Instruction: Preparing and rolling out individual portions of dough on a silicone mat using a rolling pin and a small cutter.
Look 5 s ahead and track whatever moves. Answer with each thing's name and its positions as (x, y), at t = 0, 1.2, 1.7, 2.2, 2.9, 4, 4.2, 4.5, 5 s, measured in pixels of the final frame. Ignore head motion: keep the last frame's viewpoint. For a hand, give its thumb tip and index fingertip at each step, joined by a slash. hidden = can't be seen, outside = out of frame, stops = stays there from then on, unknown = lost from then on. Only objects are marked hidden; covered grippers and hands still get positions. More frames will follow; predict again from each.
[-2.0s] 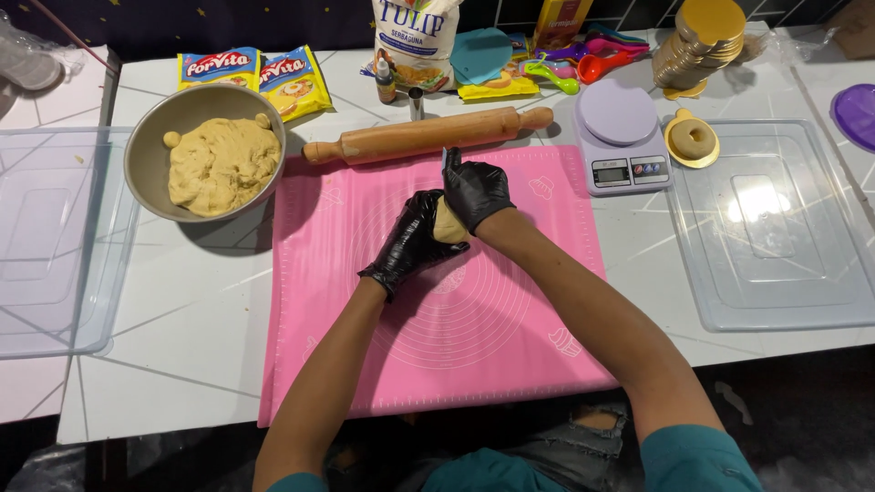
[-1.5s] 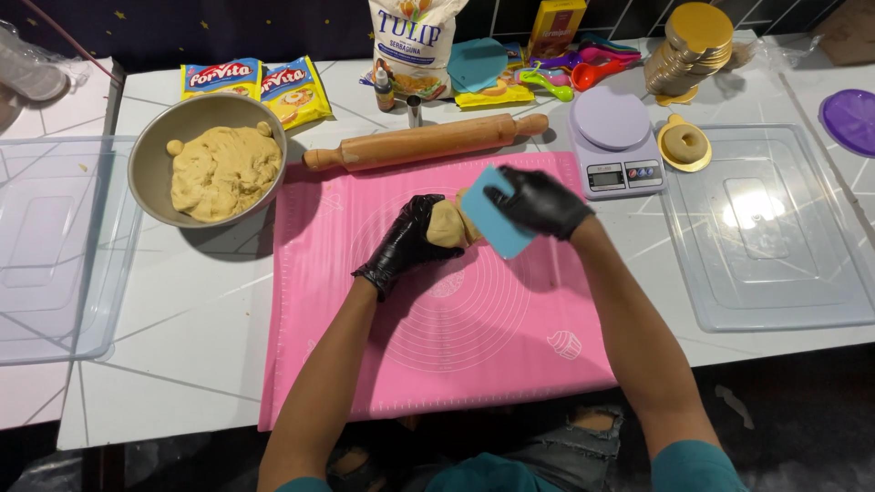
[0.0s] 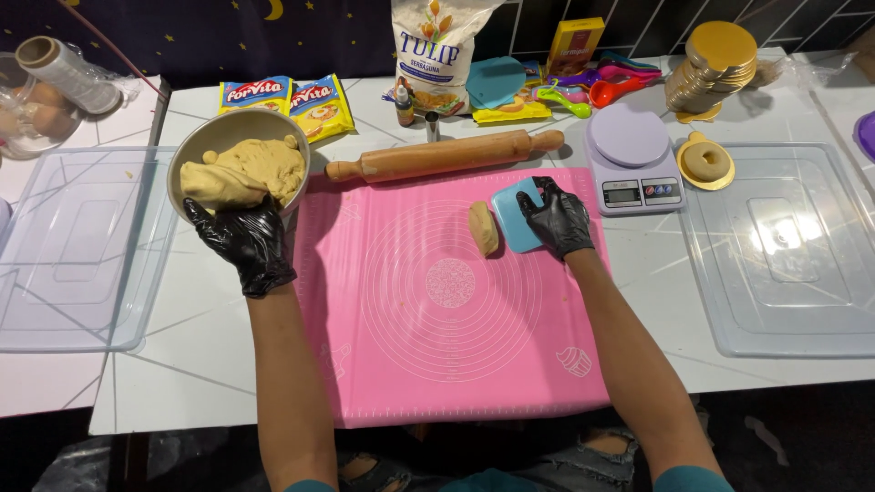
wooden rolling pin: (446, 157) (446, 157) (446, 157) (446, 157) (450, 161) (467, 220) (469, 228) (473, 243) (474, 210)
small dough portion: (483, 228) (480, 221) (485, 202) (457, 215) stops
large dough lump: (221, 186) (251, 166) stops
left hand: (184, 199)/(207, 158) (334, 182)/(338, 154) (418, 213)/(418, 180) (404, 204)/(417, 185) (420, 189)/(386, 155) (419, 241)/(404, 215) (419, 251)/(408, 222) (423, 266)/(418, 233) (426, 232)/(417, 184)
right hand: (520, 193)/(536, 184) (468, 233)/(490, 197) (499, 195)/(499, 175) (495, 194)/(487, 170) (489, 176)/(484, 134) (524, 238)/(515, 201) (529, 243)/(527, 218) (518, 261)/(525, 200) (520, 238)/(525, 192)

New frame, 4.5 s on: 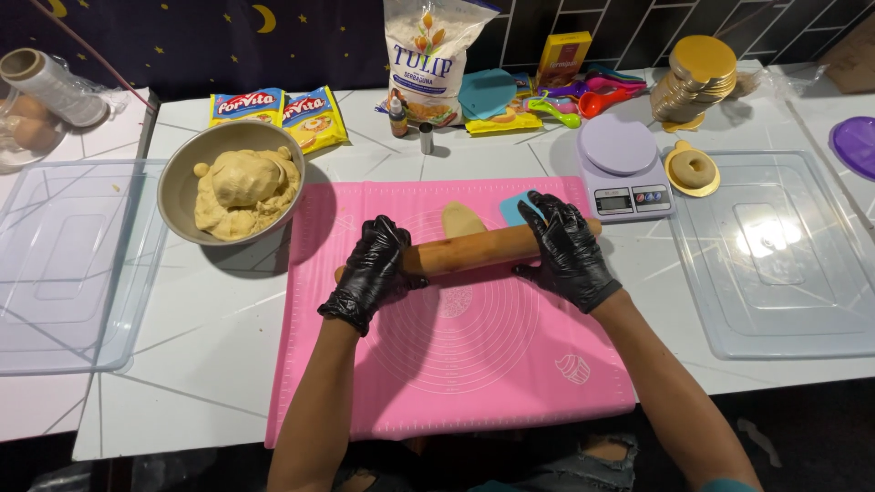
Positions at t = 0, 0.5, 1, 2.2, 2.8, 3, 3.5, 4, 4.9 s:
wooden rolling pin: (469, 251) (468, 219) (464, 220) (476, 272) (468, 237) (462, 225) (459, 198) (460, 198) (464, 205)
left hand: (420, 276)/(413, 243) (422, 241)/(412, 194) (422, 248)/(400, 204) (413, 301)/(405, 248) (408, 270)/(399, 226) (400, 247)/(394, 210) (392, 189)/(379, 164) (390, 192)/(380, 171) (421, 191)/(387, 171)
right hand: (513, 269)/(519, 208) (516, 246)/(519, 200) (507, 239)/(521, 177) (528, 296)/(532, 247) (523, 257)/(529, 211) (523, 236)/(527, 195) (516, 181)/(525, 143) (519, 182)/(528, 147) (510, 185)/(533, 151)

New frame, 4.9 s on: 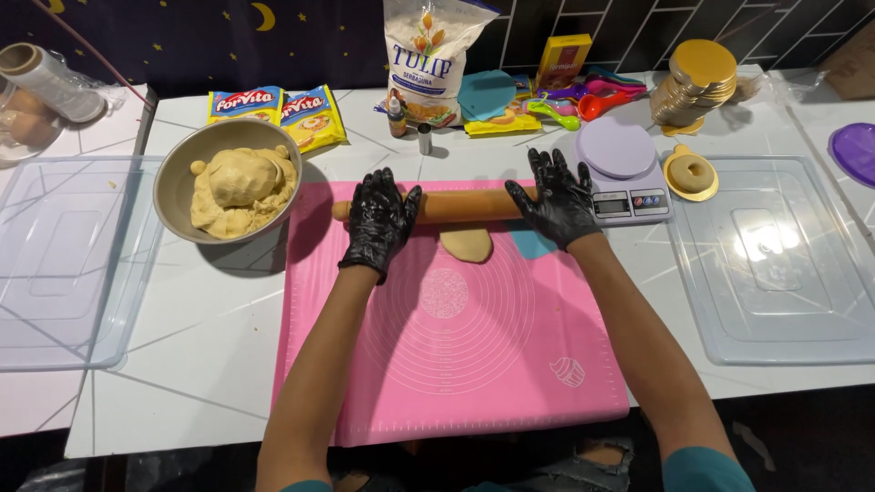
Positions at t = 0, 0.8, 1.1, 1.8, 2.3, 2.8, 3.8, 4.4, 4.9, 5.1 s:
wooden rolling pin: (462, 206) (462, 228) (464, 219) (468, 230) (465, 214) (464, 193) (466, 215) (470, 234) (468, 229) (471, 242)
left hand: (420, 192)/(386, 171) (414, 237)/(393, 206) (426, 220)/(401, 191) (427, 242)/(417, 218) (437, 213)/(413, 185) (429, 157)/(403, 136) (428, 205)/(415, 186) (424, 240)/(416, 214) (405, 225)/(394, 206) (411, 255)/(402, 231)
right hand: (509, 187)/(532, 153) (517, 229)/(539, 189) (498, 213)/(537, 185) (509, 235)/(527, 194) (486, 205)/(524, 168) (488, 153)/(508, 129) (497, 207)/(504, 170) (512, 238)/(515, 213) (530, 225)/(529, 200) (532, 257)/(527, 219)

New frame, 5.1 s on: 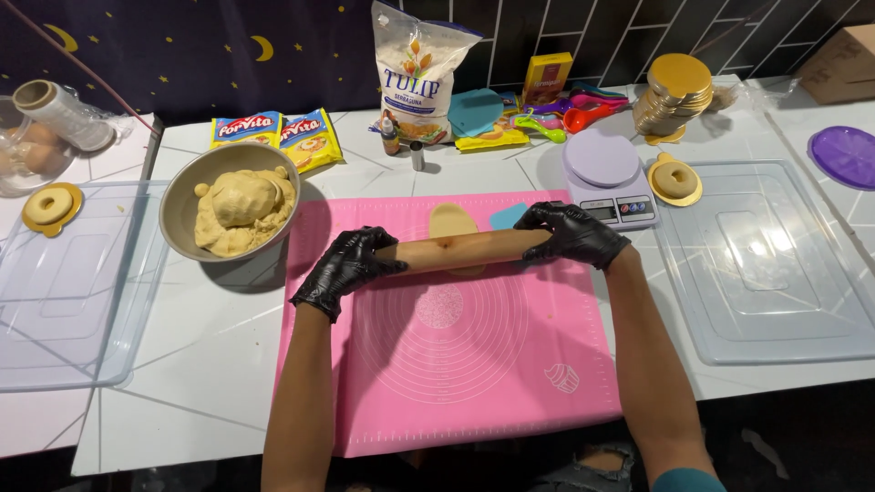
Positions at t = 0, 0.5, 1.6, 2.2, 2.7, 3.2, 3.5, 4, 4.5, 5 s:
wooden rolling pin: (462, 251) (458, 229) (461, 239) (465, 248) (466, 254) (456, 206) (458, 205) (463, 238) (467, 262) (459, 209)
left hand: (405, 266)/(396, 244) (387, 223)/(377, 212) (377, 247)/(369, 226) (377, 268)/(376, 249) (370, 271)/(369, 252) (362, 204)/(360, 189) (361, 201)/(362, 187) (375, 255)/(371, 245) (378, 293)/(379, 259) (348, 205)/(344, 193)
right hand: (520, 265)/(515, 228) (521, 218)/(527, 194) (530, 233)/(532, 206) (552, 249)/(551, 224) (555, 254)/(557, 239) (549, 183)/(553, 180) (546, 185)/(549, 182) (557, 232)/(555, 220) (556, 260)/(557, 245) (550, 207)/(549, 171)

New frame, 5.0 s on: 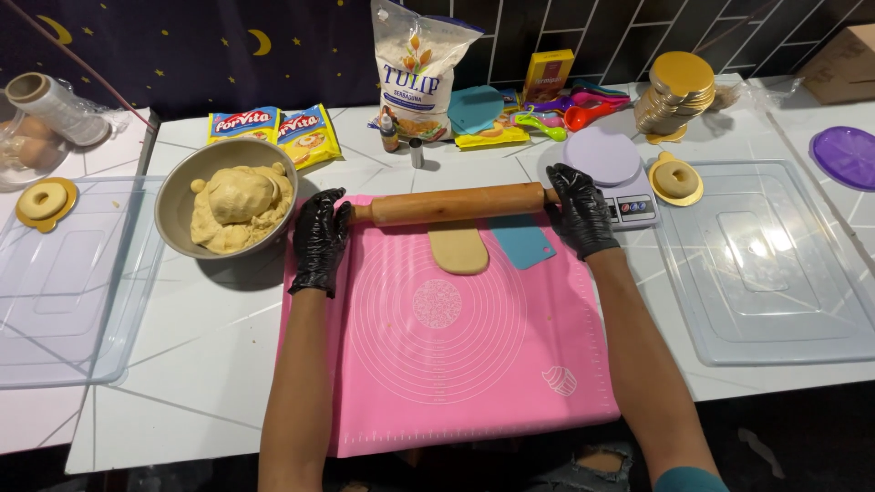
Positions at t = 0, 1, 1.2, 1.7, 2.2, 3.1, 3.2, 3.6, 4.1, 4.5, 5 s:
wooden rolling pin: (458, 205) (458, 195) (457, 196) (460, 247) (464, 262) (463, 261) (464, 258) (472, 240) (468, 236) (471, 251) (462, 230)
light blue dough scraper: (521, 239) (521, 239) (521, 239) (521, 239) (521, 239) (521, 239) (521, 239) (521, 239) (504, 199) (511, 153) (511, 153)
pink silicone mat: (436, 303) (436, 303) (436, 303) (436, 303) (436, 303) (440, 306) (441, 303) (449, 287) stops
left hand: (346, 201)/(342, 188) (355, 203)/(355, 188) (375, 236)/(366, 198) (371, 269)/(367, 253) (378, 302)/(383, 235) (419, 293)/(417, 237) (418, 291)/(418, 237) (425, 272)/(422, 220) (426, 269)/(419, 231) (442, 279)/(417, 225) (415, 242)/(412, 204)
right hand: (550, 205)/(549, 168) (549, 185)/(546, 163) (554, 183)/(549, 163) (556, 246)/(555, 224) (559, 249)/(554, 231) (526, 200)/(531, 194) (524, 195)/(532, 189) (522, 175)/(529, 170) (502, 202)/(508, 187) (500, 264)/(506, 207) (500, 248)/(503, 200)

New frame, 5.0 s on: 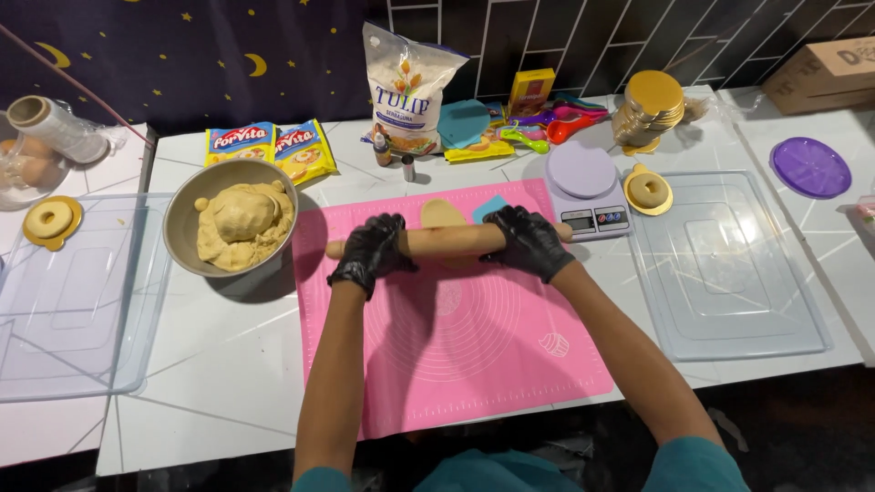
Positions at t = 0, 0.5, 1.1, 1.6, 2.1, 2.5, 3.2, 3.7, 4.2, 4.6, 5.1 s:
wooden rolling pin: (450, 242) (451, 233) (451, 234) (448, 225) (452, 242) (453, 240) (452, 237) (453, 245) (452, 247) (452, 248) (451, 224)
left hand: (407, 254)/(404, 218) (417, 249)/(408, 212) (424, 227)/(408, 224) (419, 208)/(399, 220) (426, 238)/(407, 228) (424, 234)/(410, 224) (429, 227)/(403, 209) (432, 248)/(404, 215) (429, 246)/(397, 217) (427, 250)/(395, 218) (418, 190)/(384, 170)
right hand: (485, 258)/(487, 214) (482, 232)/(487, 204) (484, 224)/(489, 201) (479, 198)/(487, 194) (483, 238)/(492, 219) (484, 231)/(491, 218) (478, 224)/(490, 202) (475, 242)/(491, 206) (478, 243)/(491, 207) (476, 250)/(496, 209) (467, 196)/(492, 175)

